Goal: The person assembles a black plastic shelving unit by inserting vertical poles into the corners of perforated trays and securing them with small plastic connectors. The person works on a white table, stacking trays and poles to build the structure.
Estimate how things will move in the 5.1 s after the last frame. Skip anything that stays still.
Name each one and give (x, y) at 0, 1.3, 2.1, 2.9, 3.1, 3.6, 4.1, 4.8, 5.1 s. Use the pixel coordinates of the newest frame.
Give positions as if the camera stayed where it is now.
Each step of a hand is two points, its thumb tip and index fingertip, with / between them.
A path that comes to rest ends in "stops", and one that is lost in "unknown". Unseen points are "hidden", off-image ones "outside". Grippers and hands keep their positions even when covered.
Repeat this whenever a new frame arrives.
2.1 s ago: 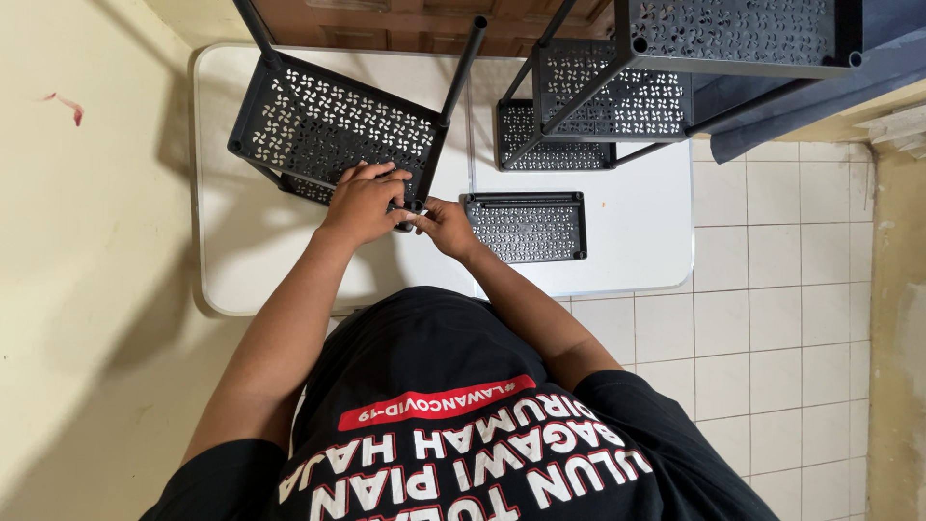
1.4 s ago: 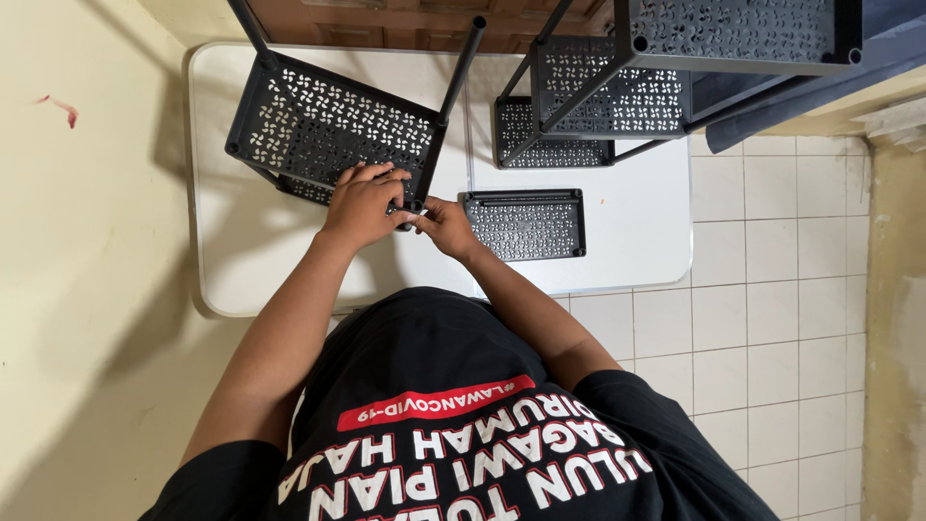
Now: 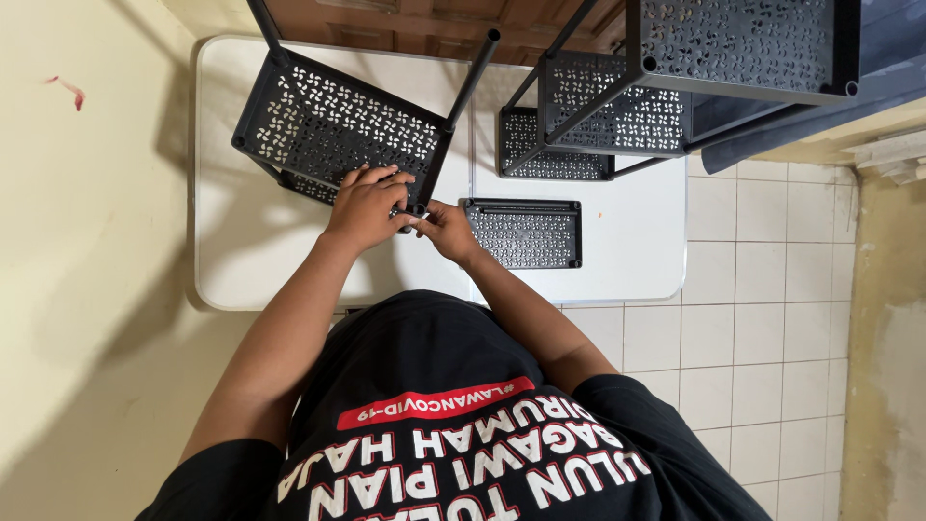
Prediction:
partly assembled black two-tier rack: (344, 133) (343, 133) (343, 135) (344, 134) (344, 134) (345, 136) (343, 135) (370, 148) (362, 152)
left hand: (410, 222)/(395, 211) (410, 222)/(395, 214) (409, 223)/(394, 214) (409, 226)/(392, 215) (407, 224)/(392, 215) (351, 200)/(332, 189) (262, 159)/(250, 157) (280, 184)/(258, 138) (281, 173)/(259, 137)
right hand: (408, 221)/(406, 210) (409, 224)/(405, 216) (410, 226)/(407, 220) (408, 223)/(406, 219) (407, 224)/(406, 220) (401, 221)/(406, 215) (422, 200)/(429, 174) (456, 171)/(472, 137) (488, 170)/(494, 151)

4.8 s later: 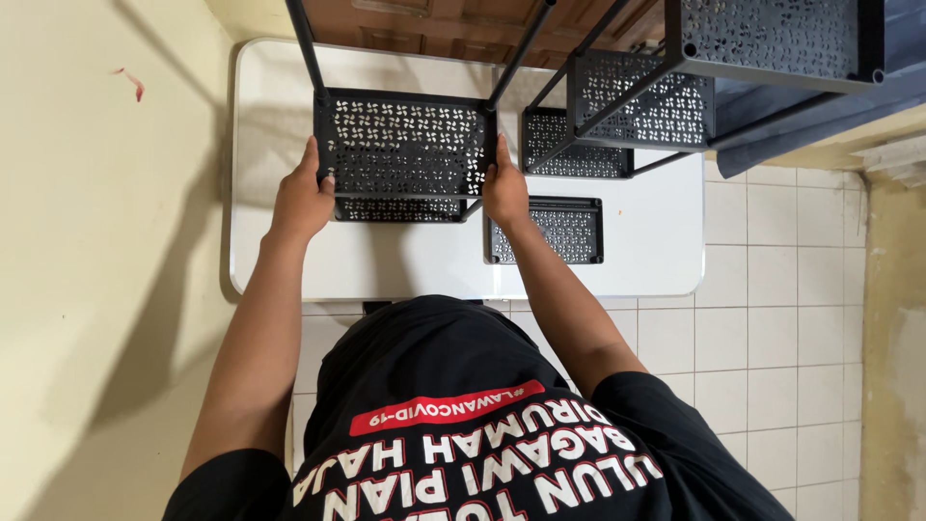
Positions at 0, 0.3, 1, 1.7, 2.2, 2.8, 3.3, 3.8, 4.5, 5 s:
black plastic pole: (556, 208) (556, 208) (556, 208) (556, 208) (546, 207) (575, 201) (563, 191) (466, 175) (390, 163) (353, 173)
left hand: (327, 180)/(307, 136) (335, 168)/(317, 133) (529, 209)/(543, 196) (528, 223)/(533, 202) (528, 228)/(532, 206) (542, 220)/(547, 195) (497, 178)/(482, 147) (398, 154)/(395, 135) (318, 151)/(312, 134) (294, 155)/(290, 133)
right hand: (491, 167)/(505, 134) (521, 165)/(526, 147) (583, 238)/(584, 230) (592, 215)/(592, 199) (594, 215)/(590, 208) (609, 225)/(607, 220) (607, 226)/(603, 217) (526, 207)/(522, 196) (457, 185)/(458, 175) (404, 201)/(403, 185)

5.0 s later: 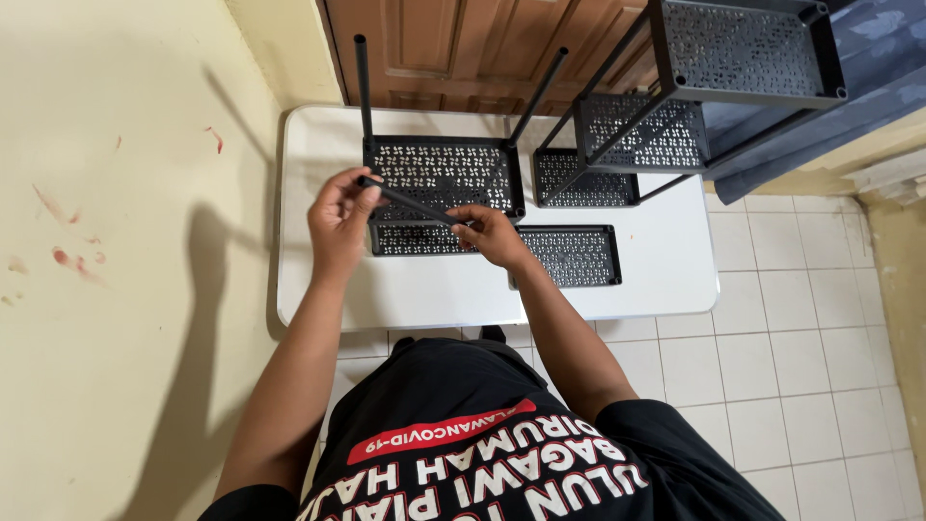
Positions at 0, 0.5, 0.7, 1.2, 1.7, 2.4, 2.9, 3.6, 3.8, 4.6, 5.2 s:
black plastic pole: (412, 204) (395, 200) (396, 206) (391, 175) (379, 178) (368, 175) (364, 171) (374, 175) (376, 175) (376, 174) (371, 185)
left hand: (372, 189)/(367, 172) (381, 181)/(364, 173) (404, 195)/(384, 173) (379, 220)/(373, 200) (379, 215)/(372, 207) (384, 215)/(377, 209) (385, 214)/(379, 213) (382, 217)/(377, 218) (384, 215)/(374, 212) (393, 214)/(384, 210) (395, 218)/(379, 212)
right hand: (451, 229)/(449, 217) (406, 227)/(405, 206) (389, 211)/(395, 200) (383, 173)/(389, 165) (366, 176)/(373, 169) (359, 171)/(368, 164) (346, 168)/(355, 147) (354, 160)/(362, 150) (358, 156)/(366, 148) (361, 147)/(368, 140) (363, 151)/(369, 149)

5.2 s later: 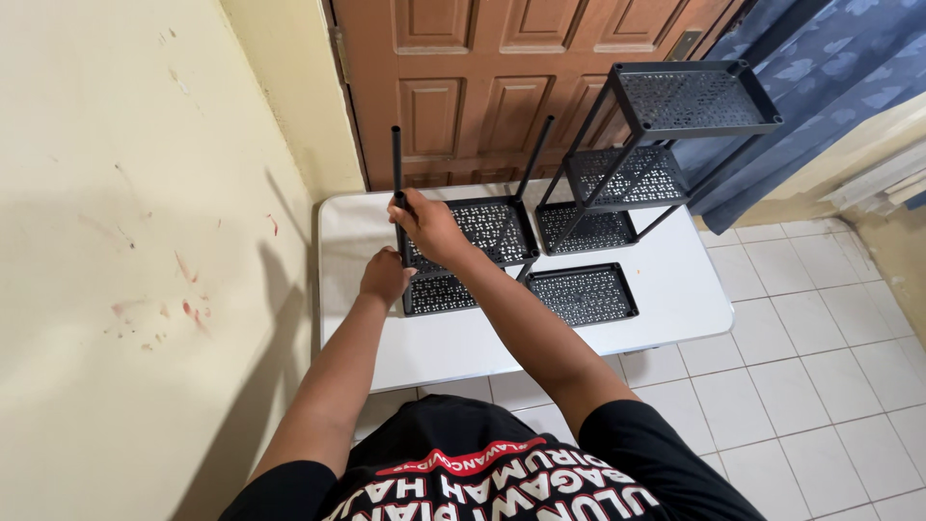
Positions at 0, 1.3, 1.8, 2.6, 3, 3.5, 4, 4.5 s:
black plastic pole: (402, 234) (403, 232) (405, 234) (407, 234) (408, 232) (407, 235) (408, 238) (495, 252)
left hand: (414, 271)/(400, 268) (412, 269)/(398, 262) (411, 270)/(400, 263) (412, 270)/(404, 266) (395, 271)/(388, 257) (411, 277)/(396, 258) (416, 279)/(403, 261) (419, 291)/(415, 269)
right hand: (393, 209)/(397, 208) (389, 205)/(393, 200) (396, 206)/(399, 202) (396, 199)/(398, 210) (400, 200)/(402, 210) (398, 202)/(401, 214) (398, 220)/(396, 218) (513, 251)/(537, 240)

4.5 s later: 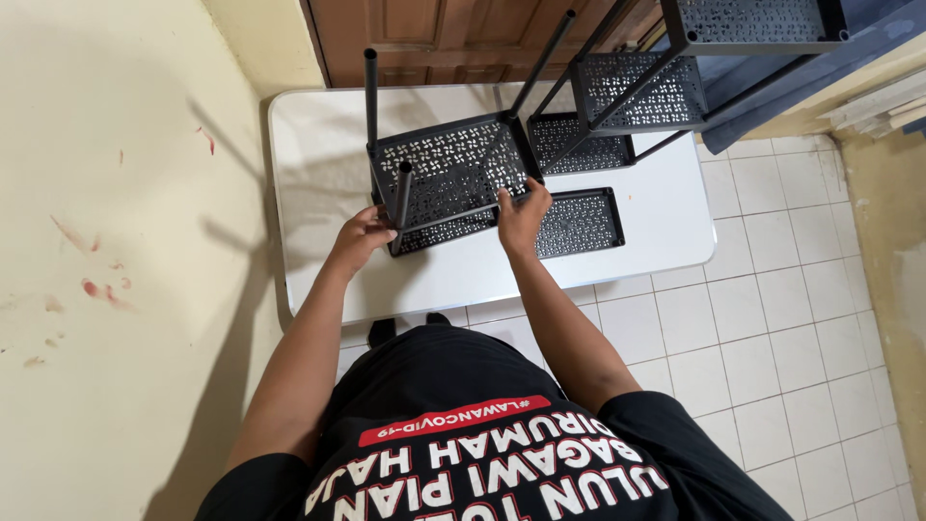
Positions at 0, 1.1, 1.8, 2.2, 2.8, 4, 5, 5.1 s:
partly assembled black two-tier rack: (454, 174) (441, 151) (455, 137) (446, 135) (443, 135) (437, 144) (439, 153) (439, 153)
black plastic pole: (402, 198) (402, 198) (402, 198) (486, 191) (488, 195) (478, 207) stops
left hand: (394, 234)/(389, 206) (410, 215)/(390, 210) (435, 210)/(438, 197) (437, 215)/(435, 207) (415, 209)/(403, 222) (437, 216)/(431, 212) (435, 224)/(421, 223) (435, 224)/(422, 222)
right hand: (502, 190)/(529, 178) (481, 165)/(486, 145) (526, 153)/(489, 156) (514, 146)/(512, 176) (515, 146)/(513, 174) (504, 163)/(502, 188) (493, 168)/(491, 193) (493, 167)/(491, 192)

